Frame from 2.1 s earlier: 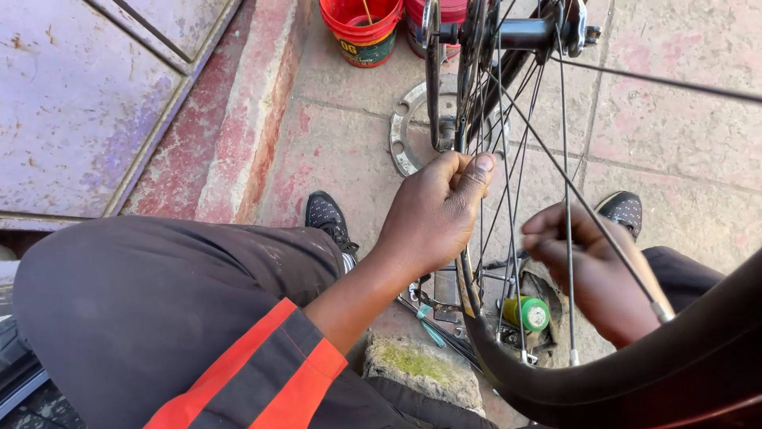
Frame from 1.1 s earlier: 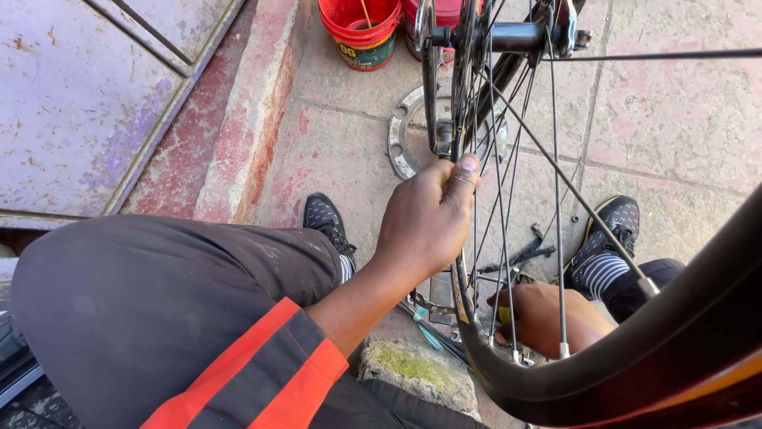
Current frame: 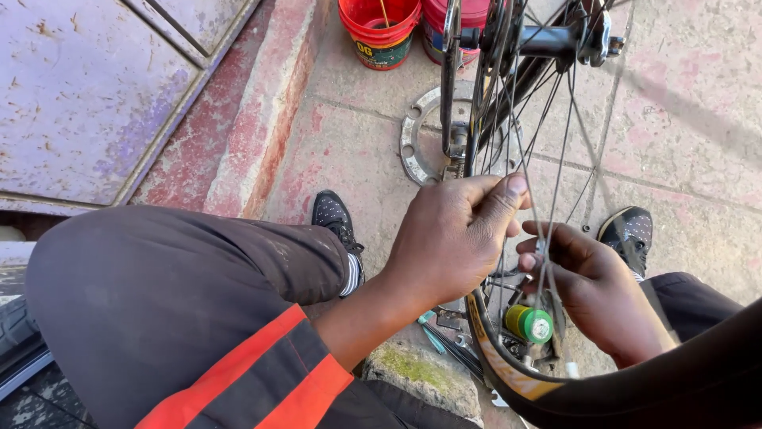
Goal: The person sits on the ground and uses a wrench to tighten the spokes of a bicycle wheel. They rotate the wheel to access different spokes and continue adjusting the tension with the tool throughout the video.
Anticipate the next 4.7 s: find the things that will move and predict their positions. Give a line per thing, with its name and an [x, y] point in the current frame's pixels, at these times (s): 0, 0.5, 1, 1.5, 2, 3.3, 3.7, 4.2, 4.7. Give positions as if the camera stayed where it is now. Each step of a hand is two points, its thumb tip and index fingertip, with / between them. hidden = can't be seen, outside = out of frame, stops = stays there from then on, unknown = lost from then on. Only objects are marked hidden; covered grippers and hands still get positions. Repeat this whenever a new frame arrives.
small silver spoke wrench: [539, 250] [541, 240] [541, 242] [533, 243] [528, 245] [525, 245] stops
left hand: [517, 183]/[518, 216] [443, 219]/[430, 226] [428, 251]/[426, 254] [417, 265]/[414, 266] [422, 269]/[419, 274] [488, 187]/[487, 223] [490, 163]/[494, 214] [489, 168]/[480, 207] [480, 164]/[478, 184]
right hand: [529, 262]/[517, 235] [533, 248]/[536, 235] [527, 251]/[529, 239] [519, 255]/[521, 239] [519, 258]/[520, 241] [509, 257]/[515, 246] [510, 258]/[517, 248] [511, 260]/[517, 246] [504, 258]/[515, 250]

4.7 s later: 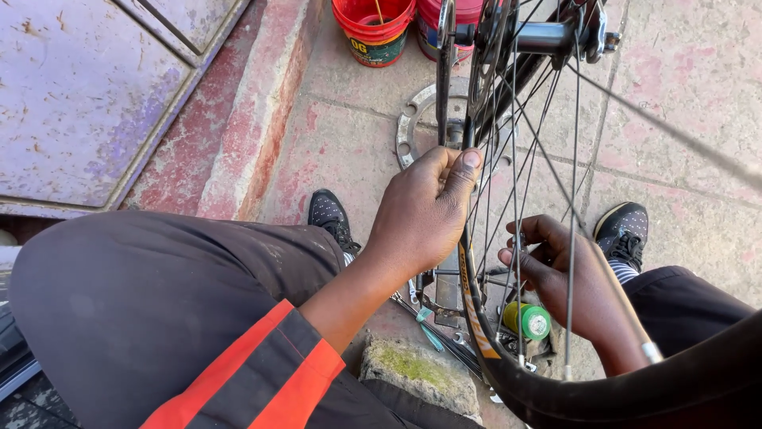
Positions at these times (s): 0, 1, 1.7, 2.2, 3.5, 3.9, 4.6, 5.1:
left hand: [471, 161]/[470, 181] [503, 183]/[507, 195] [515, 169]/[527, 168] [481, 148]/[490, 154] [468, 157]/[470, 174] [491, 206]/[474, 179] [498, 210]/[483, 193] [469, 203]/[467, 198]

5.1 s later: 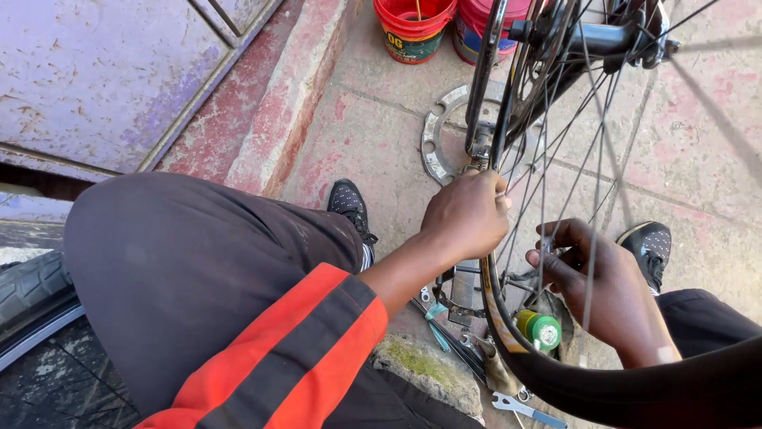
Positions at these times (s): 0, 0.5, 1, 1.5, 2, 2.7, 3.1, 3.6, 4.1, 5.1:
small silver spoke wrench: [544, 245] [540, 246] [543, 245] [537, 248] [530, 257] [518, 270] [513, 273] [510, 277] [510, 276] hidden
left hand: [500, 202]/[497, 197] [488, 207]/[506, 196] [515, 218]/[506, 200] [525, 233]/[522, 218] [531, 234]/[526, 216] [528, 233]/[526, 221] stops
right hand: [531, 258]/[541, 245] [527, 259]/[536, 246] [530, 257]/[542, 245] [524, 259]/[537, 257] [519, 263]/[516, 257] [513, 279]/[513, 272] [513, 275]/[511, 268] [513, 270]/[511, 260] [511, 273]/[511, 268] [505, 281]/[511, 272]

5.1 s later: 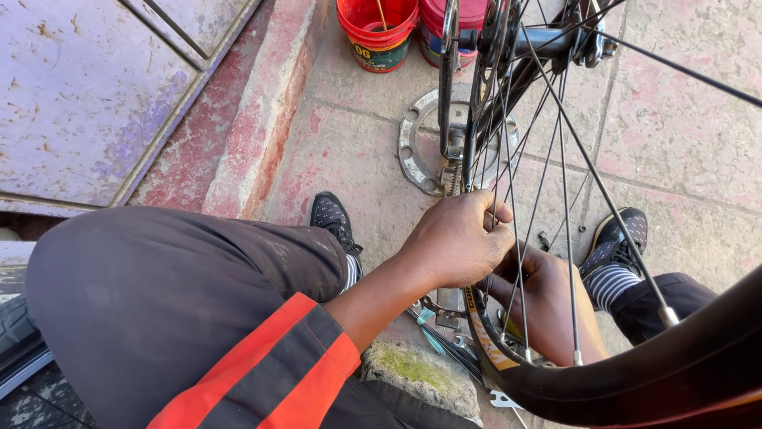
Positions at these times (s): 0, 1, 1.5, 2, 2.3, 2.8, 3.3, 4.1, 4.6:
small silver spoke wrench: hidden hidden [493, 276] [524, 241] [525, 240] [526, 241] [524, 243] stops
left hand: [503, 235]/[499, 225] [499, 230]/[505, 228] [506, 228]/[505, 224] [500, 203]/[497, 203] [473, 202]/[471, 198] [467, 196]/[466, 190] [468, 196]/[467, 190] [474, 206]/[484, 197] [475, 205]/[480, 194]
right hand: [484, 286]/[490, 276] [468, 278]/[486, 290] [482, 273]/[495, 262] [511, 249]/[516, 233] [517, 248]/[519, 235] [518, 251]/[520, 236] [514, 250]/[516, 237] [510, 251]/[517, 237] [504, 252]/[512, 239]

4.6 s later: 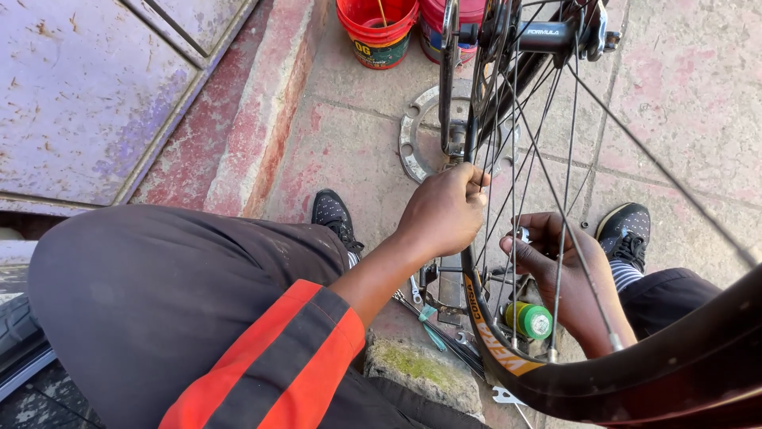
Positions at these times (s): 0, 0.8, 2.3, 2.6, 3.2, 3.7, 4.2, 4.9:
small silver spoke wrench: [519, 236] [485, 266] [494, 259] [528, 224] [535, 219] [531, 223] stops
left hand: [476, 198]/[480, 187] [471, 211]/[470, 212] [498, 220]/[500, 213] [487, 126]/[490, 164] [527, 153]/[531, 166] [502, 189]/[472, 188] [473, 189]/[471, 183] [475, 189]/[473, 183]
right hand: [505, 245]/[513, 232] [479, 285]/[484, 260] [481, 278]/[488, 260] [516, 233]/[525, 212] [525, 228]/[526, 208] [519, 232]/[522, 215] [517, 234]/[519, 218] [515, 237]/[518, 220]

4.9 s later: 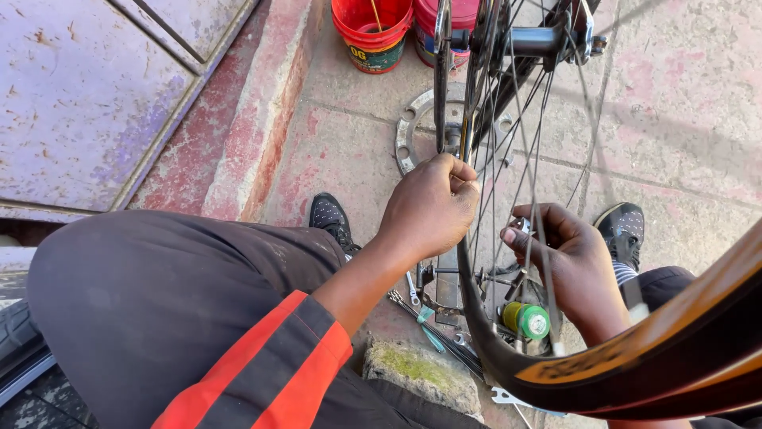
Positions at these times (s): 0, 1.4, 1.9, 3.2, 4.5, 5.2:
left hand: [468, 190]/[466, 184] [468, 187]/[466, 187] [463, 186]/[480, 189] [484, 169]/[517, 177] [489, 189]/[510, 186] [447, 159]/[465, 138]

